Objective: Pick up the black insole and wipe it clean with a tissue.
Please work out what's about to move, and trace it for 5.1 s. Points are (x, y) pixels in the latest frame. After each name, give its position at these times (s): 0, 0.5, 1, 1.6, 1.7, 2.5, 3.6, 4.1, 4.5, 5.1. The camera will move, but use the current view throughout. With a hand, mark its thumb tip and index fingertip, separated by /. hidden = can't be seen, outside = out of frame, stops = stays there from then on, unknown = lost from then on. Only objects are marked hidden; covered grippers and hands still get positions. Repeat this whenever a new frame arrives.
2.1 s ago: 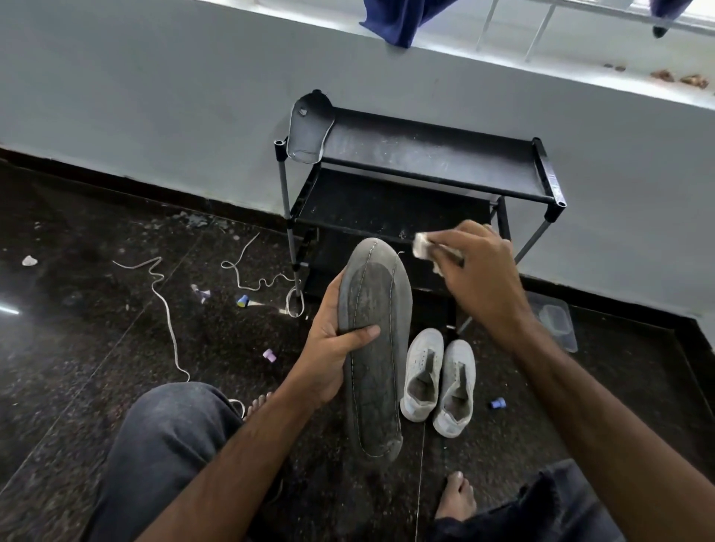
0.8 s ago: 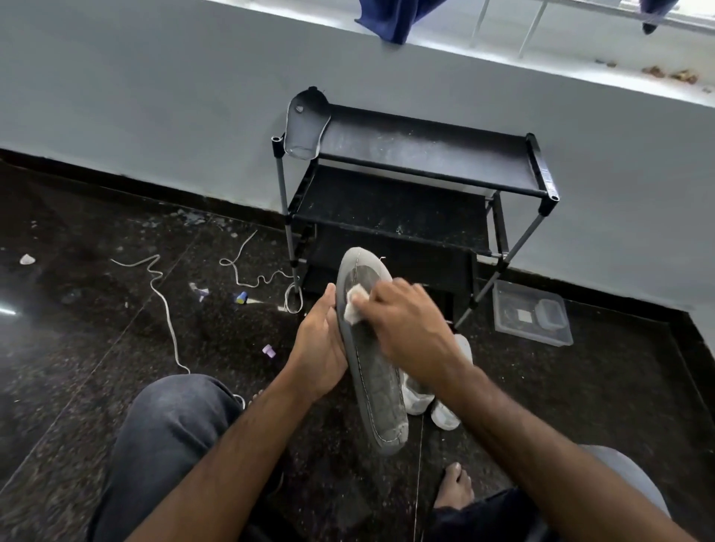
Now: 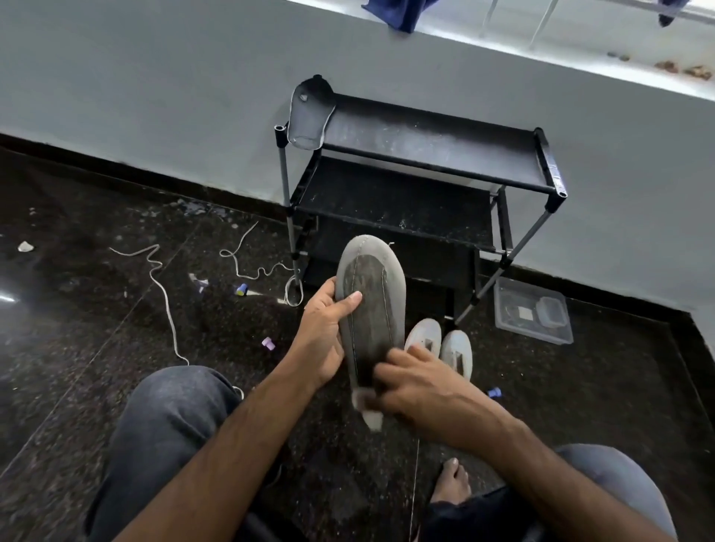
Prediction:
black insole with grey underside: (371, 324) (360, 315) (365, 316) (362, 284) (365, 271) (364, 266) (374, 271) (372, 277) (356, 267) (367, 101)
white tissue: (368, 408) (377, 271) (376, 300) (365, 349) (359, 353) (365, 383) (375, 307) (393, 294) (403, 247) (410, 115)
left hand: (359, 298)/(365, 284) (363, 290)/(373, 280) (350, 288)/(371, 279) (360, 295)/(361, 277) (358, 297)/(361, 269) (347, 278)/(361, 264) (356, 292)/(370, 268) (360, 299)/(370, 268) (339, 239)/(378, 251) (350, 106)/(362, 91)
right hand: (379, 412)/(357, 401) (387, 276)/(379, 271) (390, 301)/(382, 302) (375, 343)/(364, 337) (367, 346)/(356, 342) (383, 373)/(360, 376) (388, 307)/(376, 301) (405, 300)/(396, 284) (409, 250)/(401, 243) (411, 117)/(409, 114)

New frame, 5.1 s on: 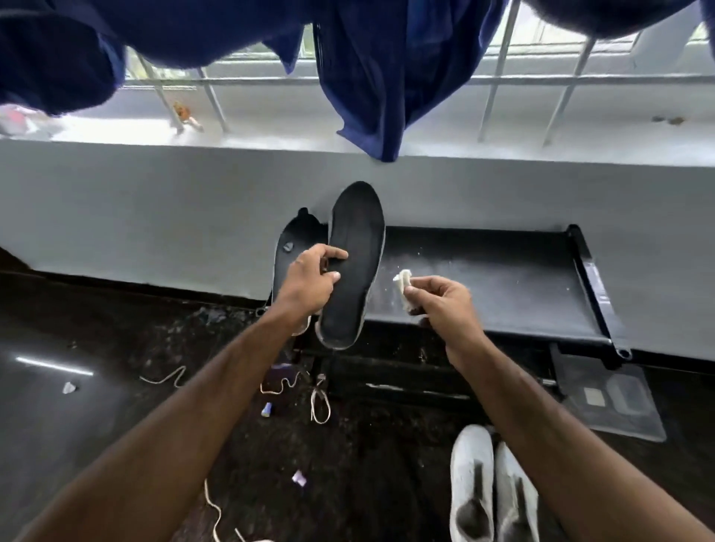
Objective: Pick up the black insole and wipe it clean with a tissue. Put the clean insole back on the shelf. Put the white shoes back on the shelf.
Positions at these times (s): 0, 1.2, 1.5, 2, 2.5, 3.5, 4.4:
white tissue: (404, 286) (546, 279) outside outside (646, 401) (622, 395) (622, 395)
left hand: (334, 277)/(345, 258) (487, 279)/(503, 279) outside outside (644, 412)/(637, 395) (648, 463)/(628, 434) (467, 512)/(463, 486)
right hand: (406, 290)/(403, 286) (567, 263)/(563, 263) outside outside (673, 404)/(666, 398) (709, 456)/(696, 431) (503, 539)/(514, 519)

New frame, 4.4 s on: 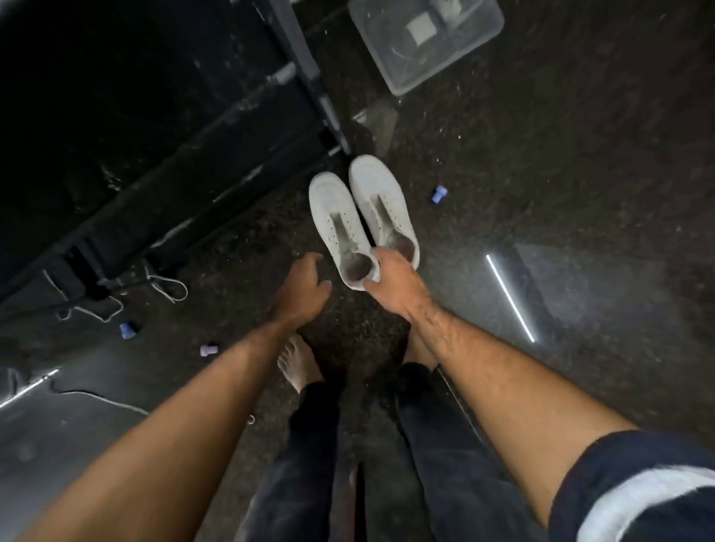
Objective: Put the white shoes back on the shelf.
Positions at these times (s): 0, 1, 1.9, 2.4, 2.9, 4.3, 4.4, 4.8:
white shoe: (341, 229) (335, 279) outside outside outside hidden hidden outside
white shoe: (383, 210) (383, 210) (383, 210) (383, 210) (383, 210) (389, 225) (394, 231) (495, 172)
left hand: (326, 285)/(317, 261) (317, 311)/(324, 293) unknown
right hand: (365, 282)/(374, 251) (357, 309)/(360, 273) unknown

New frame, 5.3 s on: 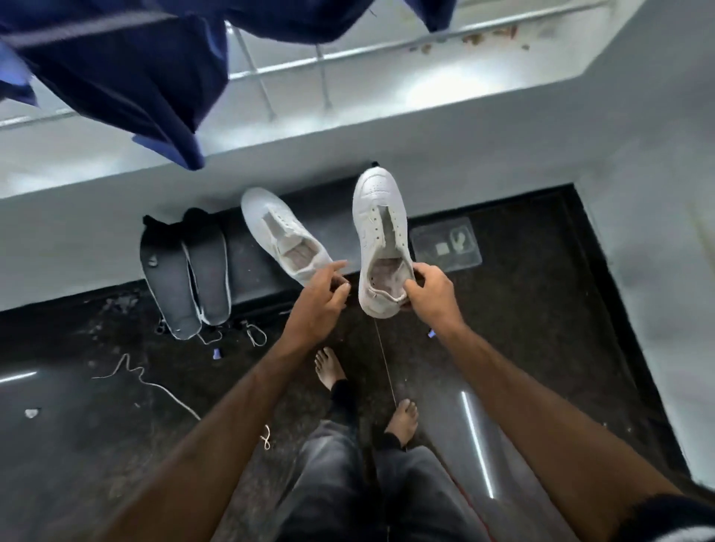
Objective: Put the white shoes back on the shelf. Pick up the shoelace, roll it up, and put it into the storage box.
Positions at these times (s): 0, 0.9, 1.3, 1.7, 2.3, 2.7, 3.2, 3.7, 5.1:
white shoe: (286, 237) (285, 239) (290, 233) (299, 228) stops
white shoe: (382, 241) (334, 204) (322, 197) (308, 190) (288, 182) (334, 277) stops
white shoelace: (168, 392) (168, 392) (168, 392) (168, 392) (168, 392) (168, 392) (168, 392) (168, 392) (149, 464)
left hand: (348, 285)/(349, 265) (281, 257)/(256, 231) (272, 249)/(263, 214) (288, 246)/(275, 211) (312, 233)/(287, 212) (291, 265)/(272, 242) (260, 426)/(261, 411) (252, 481)/(252, 472) (143, 488)/(144, 499)
right hand: (405, 282)/(399, 274) (364, 232)/(368, 209) (364, 223)/(360, 203) (357, 219)/(353, 193) (316, 233)/(335, 196) (317, 246)/(328, 207) (279, 391)/(261, 375) (261, 444)/(255, 444) (148, 502)/(168, 487)

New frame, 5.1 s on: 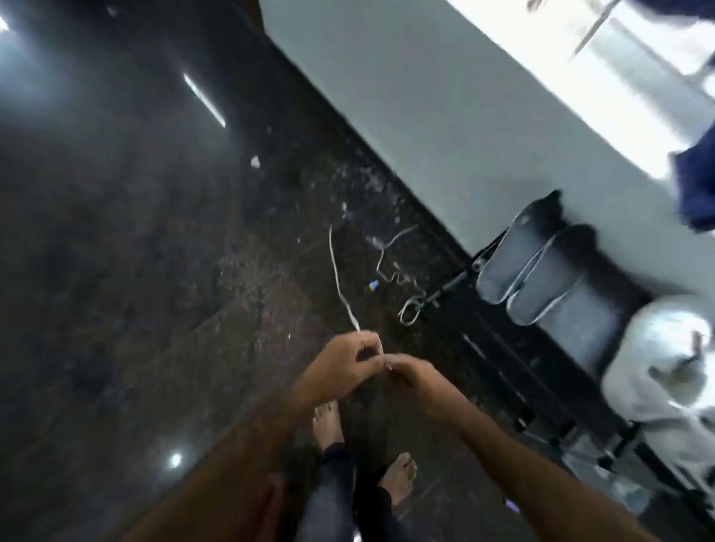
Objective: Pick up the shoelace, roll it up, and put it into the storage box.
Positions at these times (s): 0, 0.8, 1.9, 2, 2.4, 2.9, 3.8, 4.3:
white shoelace: (355, 324) outside outside outside hidden outside outside outside
left hand: (392, 359)/(378, 365) outside unknown
right hand: (382, 373)/(375, 370) outside unknown

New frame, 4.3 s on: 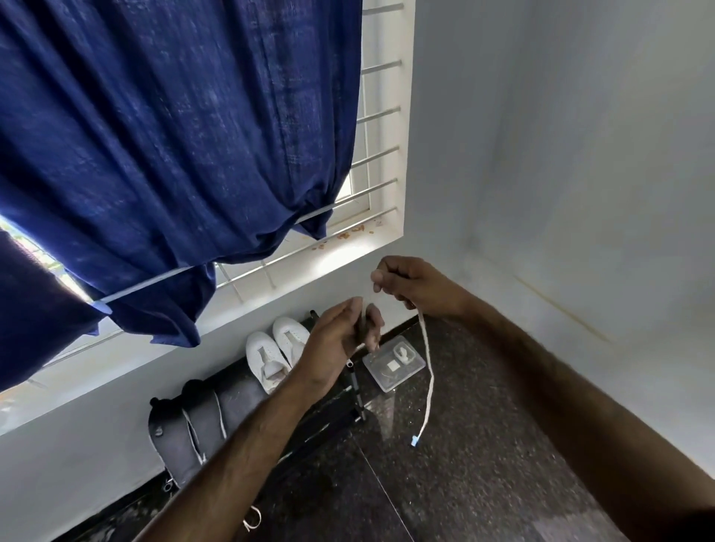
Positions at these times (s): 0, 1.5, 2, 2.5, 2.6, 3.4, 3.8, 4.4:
white shoelace: (364, 318) (359, 310) (358, 317) (336, 292) (331, 298) (372, 321) (400, 319) (407, 335)
left hand: (360, 298)/(384, 321) (357, 287)/(377, 313) (347, 301)/(367, 318) (332, 278)/(354, 271) (328, 285)/(347, 277) (362, 299)/(366, 320) (396, 302)/(402, 322) (413, 314)/(412, 327)
right hand: (373, 273)/(378, 291) (365, 270)/(371, 290) (359, 310)/(355, 323) (360, 321)/(351, 338) (355, 332)/(345, 346) (371, 308)/(366, 309) (405, 321)/(392, 317) (409, 326)/(406, 325)

